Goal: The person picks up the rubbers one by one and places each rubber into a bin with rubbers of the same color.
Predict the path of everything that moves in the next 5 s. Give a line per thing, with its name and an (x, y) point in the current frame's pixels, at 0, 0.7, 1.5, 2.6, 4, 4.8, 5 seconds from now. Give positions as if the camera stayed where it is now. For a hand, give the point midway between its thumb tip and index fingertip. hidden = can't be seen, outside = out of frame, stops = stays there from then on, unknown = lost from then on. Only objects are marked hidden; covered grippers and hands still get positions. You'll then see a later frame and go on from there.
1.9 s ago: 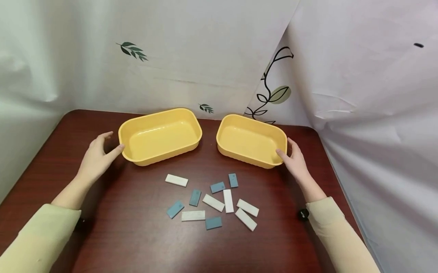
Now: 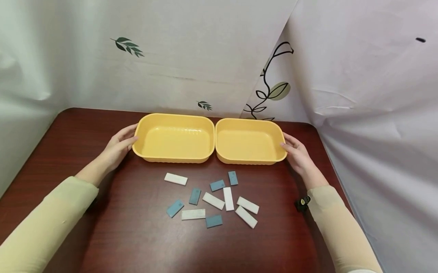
right hand: (280, 138) (280, 141) (292, 144) (259, 177) (241, 205) stops

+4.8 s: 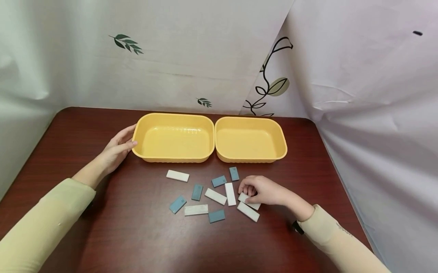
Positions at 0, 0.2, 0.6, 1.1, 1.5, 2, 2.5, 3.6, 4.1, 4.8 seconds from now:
white rectangular rubber: (249, 201) (250, 202) (243, 192) (226, 174) (209, 160) (192, 145) (177, 140) (159, 140) (156, 141) (152, 142)
right hand: (241, 200) (241, 199) (235, 188) (218, 169) (202, 153) (185, 137) (171, 132) (154, 133) (151, 133) (148, 135)

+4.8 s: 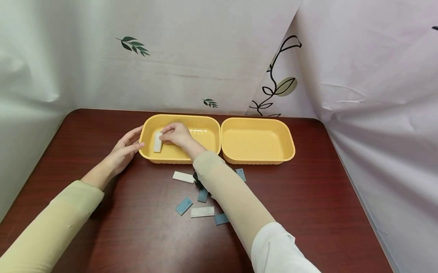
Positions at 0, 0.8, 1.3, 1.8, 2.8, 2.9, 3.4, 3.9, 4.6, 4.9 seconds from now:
right hand: (154, 136) (156, 136) (156, 137) (158, 135) (178, 139) (182, 143) (205, 160) (229, 176) (244, 195) (246, 202)

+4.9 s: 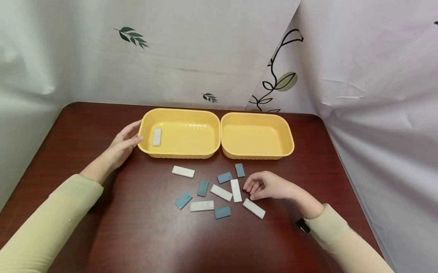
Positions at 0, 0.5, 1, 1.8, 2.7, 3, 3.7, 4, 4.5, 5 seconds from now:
white rectangular rubber: (254, 209) (254, 209) (254, 209) (254, 210) (239, 197) (231, 193) (216, 181) (208, 174) (200, 157) (186, 142)
right hand: (245, 197) (246, 205) (246, 208) (246, 209) (232, 193) (225, 189) (210, 176) (202, 168) (194, 148) (182, 133)

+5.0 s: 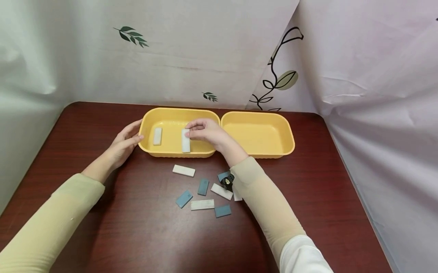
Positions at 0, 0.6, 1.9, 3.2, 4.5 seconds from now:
white rectangular rubber: (186, 141) (176, 135) (168, 135) stops
right hand: (182, 132) (171, 127) (164, 127) (163, 135) (163, 130)

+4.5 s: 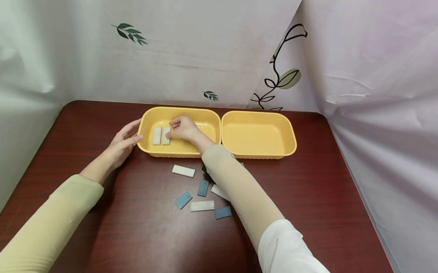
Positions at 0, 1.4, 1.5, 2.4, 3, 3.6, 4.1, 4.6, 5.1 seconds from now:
right hand: (162, 130) (198, 134) (201, 136) (224, 168) (230, 180) (234, 187) stops

